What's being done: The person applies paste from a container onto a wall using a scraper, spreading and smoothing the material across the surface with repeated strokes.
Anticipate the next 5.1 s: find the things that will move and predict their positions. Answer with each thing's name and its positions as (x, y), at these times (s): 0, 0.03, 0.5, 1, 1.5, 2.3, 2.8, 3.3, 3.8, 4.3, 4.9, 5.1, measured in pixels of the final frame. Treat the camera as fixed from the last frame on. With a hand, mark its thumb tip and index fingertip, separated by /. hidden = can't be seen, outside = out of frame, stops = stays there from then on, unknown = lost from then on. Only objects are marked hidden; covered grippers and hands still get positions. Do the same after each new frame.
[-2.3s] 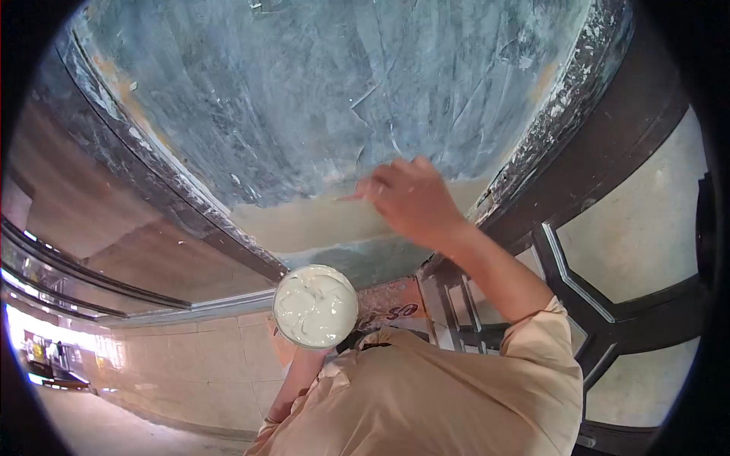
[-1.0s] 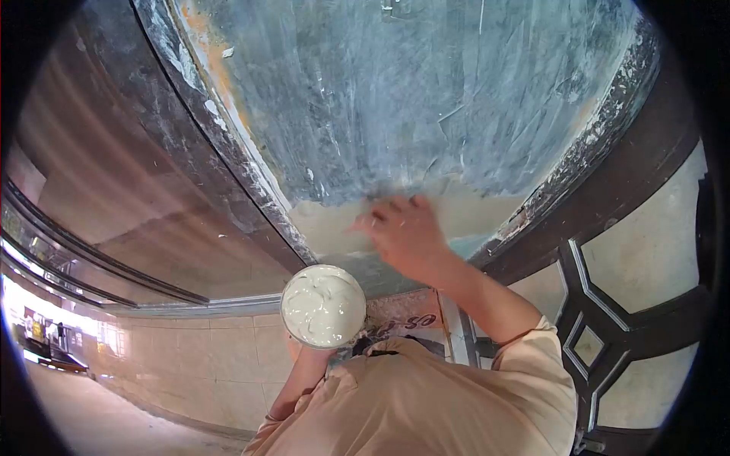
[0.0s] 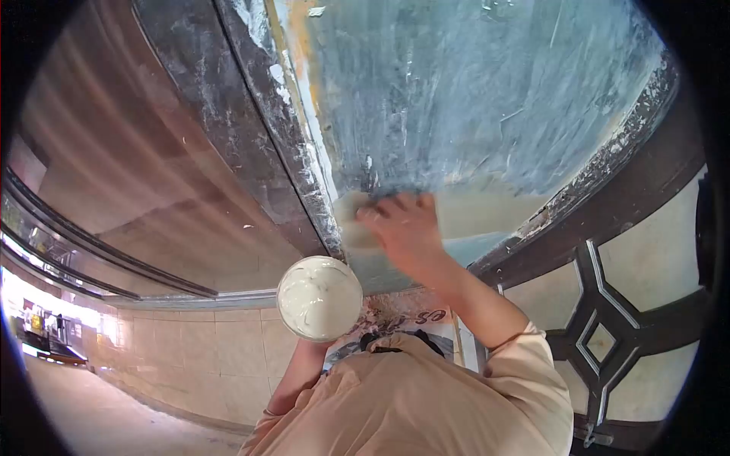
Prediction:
round container of white paste: (321, 299) (320, 299) (352, 297) (373, 294) (421, 279) (461, 276) (463, 279) (439, 279) (427, 277) (434, 270) (440, 275) (441, 277)
red plastic scraper: (365, 212) (364, 206) (381, 263) (429, 276) (508, 241) (555, 179) (539, 193) (508, 205) (495, 195) (498, 248) (482, 258) (489, 251)
left hand: (320, 299)/(328, 273) (325, 301)/(329, 275) (367, 297)/(362, 267) (366, 284)/(383, 267) (421, 283)/(429, 260) (445, 265)/(463, 251) (446, 269)/(465, 254) (421, 266)/(442, 252) (406, 264)/(431, 250) (426, 258)/(441, 243) (427, 258)/(446, 245) (429, 258)/(448, 245)
right hand: (382, 228)/(370, 218) (384, 223)/(373, 212) (386, 246)/(383, 233) (438, 262)/(428, 246) (522, 239)/(519, 227) (565, 189)/(566, 179) (550, 200)/(548, 187) (520, 206)/(518, 197) (508, 199)/(507, 190) (511, 240)/(505, 235) (495, 259)/(487, 250) (501, 255)/(498, 246)

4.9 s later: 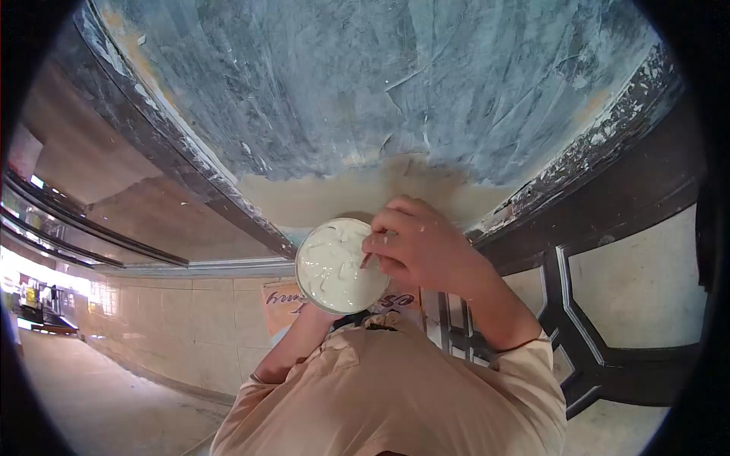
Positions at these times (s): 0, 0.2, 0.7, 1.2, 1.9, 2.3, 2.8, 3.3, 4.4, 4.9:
round container of white paste: (343, 266) (347, 267) (355, 267) (376, 263) (367, 267) (353, 265) (344, 265) (348, 262) (342, 260) (336, 263)
red plastic scraper: (370, 255) (372, 249) (413, 222) (437, 222) (443, 168) (442, 161) (418, 184) (405, 203) (415, 159) (391, 179)
left hand: (330, 246)/(356, 233) (334, 246)/(361, 233) (334, 243)/(366, 232) (361, 239)/(388, 230) (341, 250)/(371, 235) (329, 247)/(358, 234) (313, 248)/(337, 235) (326, 242)/(351, 230) (321, 242)/(346, 230) (314, 247)/(340, 233)
right hand: (391, 258)/(373, 247) (394, 255)/(381, 245) (439, 227)/(434, 218) (452, 233)/(452, 222) (461, 173)/(467, 162) (458, 167)/(465, 156) (436, 184)/(443, 173) (417, 203)/(420, 196) (437, 172)/(434, 159) (414, 189)/(411, 175)

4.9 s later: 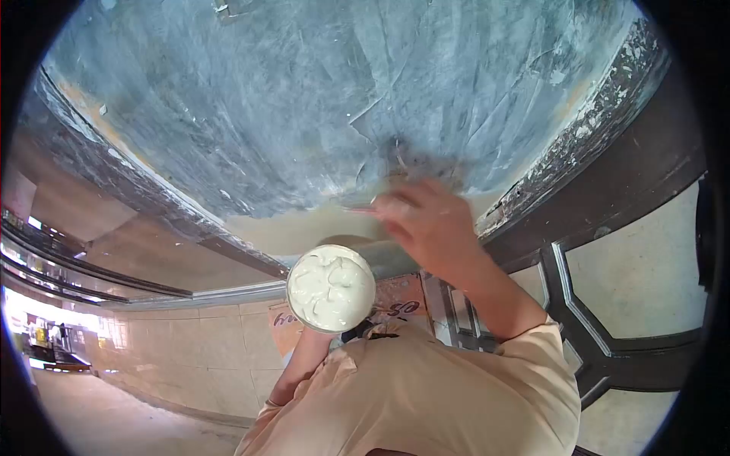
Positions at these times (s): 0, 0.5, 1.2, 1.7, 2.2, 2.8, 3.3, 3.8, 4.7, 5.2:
round container of white paste: (331, 288) (326, 296) (322, 302) (331, 300) (350, 299) (383, 293) (400, 301) (373, 300) (341, 296) (353, 292)
red plastic scraper: (367, 210) (355, 229) (389, 192) (420, 179) (442, 187) (452, 260) (418, 272) (391, 298) (396, 274) (447, 202)
left hand: (308, 275)/(331, 259) (303, 283)/(328, 266) (295, 292)/(317, 274) (303, 289)/(328, 270) (324, 285)/(351, 266) (357, 280)/(386, 259) (384, 287)/(404, 262) (361, 285)/(381, 264) (315, 284)/(342, 264) (331, 278)/(361, 261)
right hand: (392, 217)/(387, 204) (375, 236)/(366, 226) (403, 204)/(401, 189) (440, 187)/(441, 175) (459, 190)/(461, 180) (470, 248)/(463, 236) (434, 265)/(419, 257) (399, 290)/(381, 282) (415, 265)/(401, 255) (465, 198)/(463, 185)

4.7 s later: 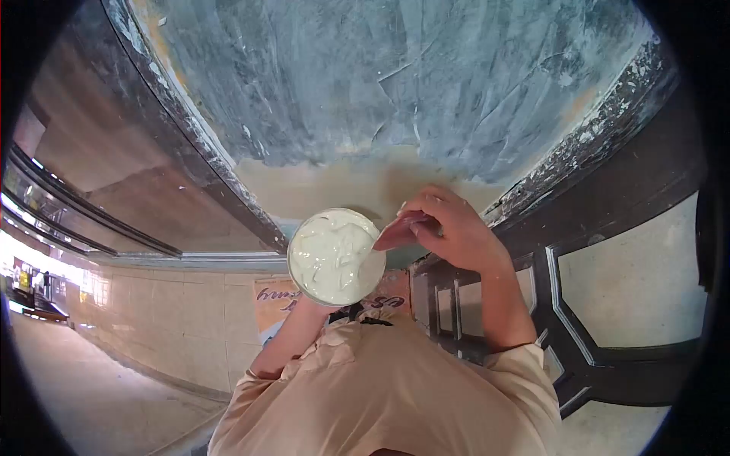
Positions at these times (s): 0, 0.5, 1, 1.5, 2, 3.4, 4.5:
round container of white paste: (336, 256) (349, 256) (355, 259) (368, 259) (377, 258) (336, 256) (306, 251)
red plastic scraper: (398, 233) (453, 180) (465, 165) (474, 173) (450, 181) (400, 180) (390, 143)
left hand: (313, 240)/(344, 225) (330, 238)/(362, 226) (333, 243)/(363, 230) (346, 246)/(373, 232) (359, 244)/(386, 233) (318, 241)/(348, 230) (292, 238)/(317, 224)
right hand: (417, 227)/(406, 214) (470, 179)/(470, 167) (480, 170)/(479, 160) (492, 178)/(490, 167) (465, 188)/(463, 182) (423, 184)/(414, 174) (413, 165)/(402, 149)

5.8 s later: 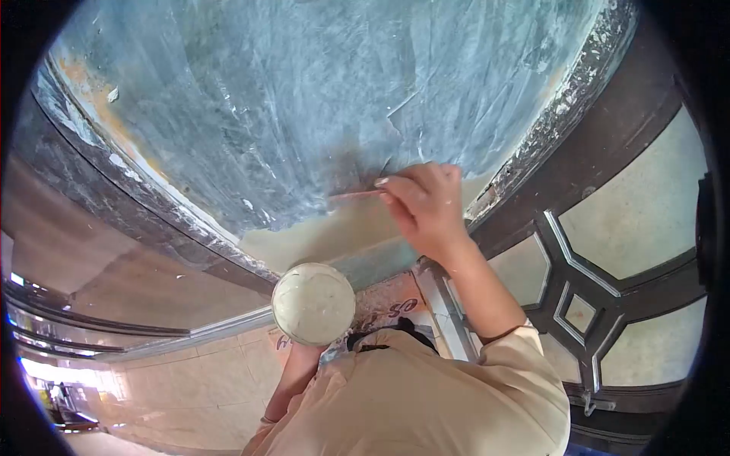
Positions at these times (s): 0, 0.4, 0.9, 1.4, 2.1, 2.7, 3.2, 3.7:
round container of white paste: (314, 304) (305, 311) (301, 319) (312, 308) (367, 297) (405, 276) (417, 264) (414, 274)
red plastic scraper: (365, 193) (346, 196) (323, 218) (401, 205) (422, 259) (468, 242) (481, 239) (458, 237)
left hand: (323, 309)/(322, 281) (326, 319)/(313, 289) (288, 309)/(304, 293) (293, 301)/(309, 280) (350, 280)/(365, 263) (385, 261)/(406, 242) (398, 259)/(417, 239) (394, 270)/(412, 249)
right hand: (388, 204)/(379, 191) (371, 203)/(366, 193) (353, 222)/(343, 208) (420, 212)/(426, 203) (426, 238)/(413, 219) (474, 230)/(459, 209) (490, 230)/(488, 220) (467, 231)/(463, 224)

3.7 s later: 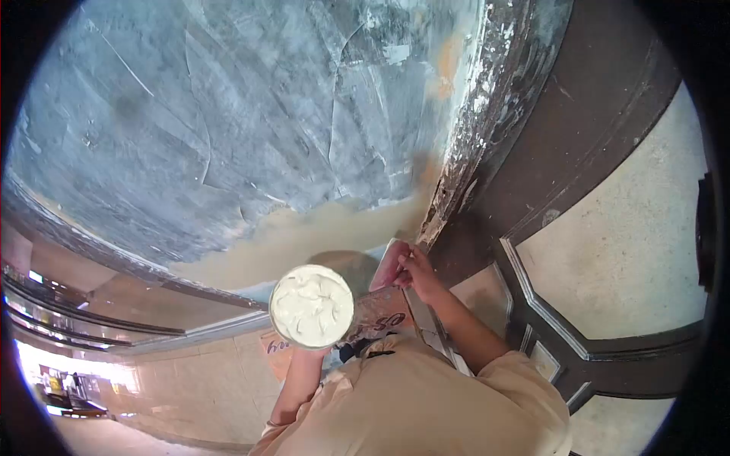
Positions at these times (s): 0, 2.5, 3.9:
round container of white paste: (313, 307) hidden (315, 321)
red plastic scraper: (389, 267) (387, 216) (357, 228)
right hand: (398, 260)/(398, 252) (395, 218)/(406, 214) (372, 236)/(371, 238)

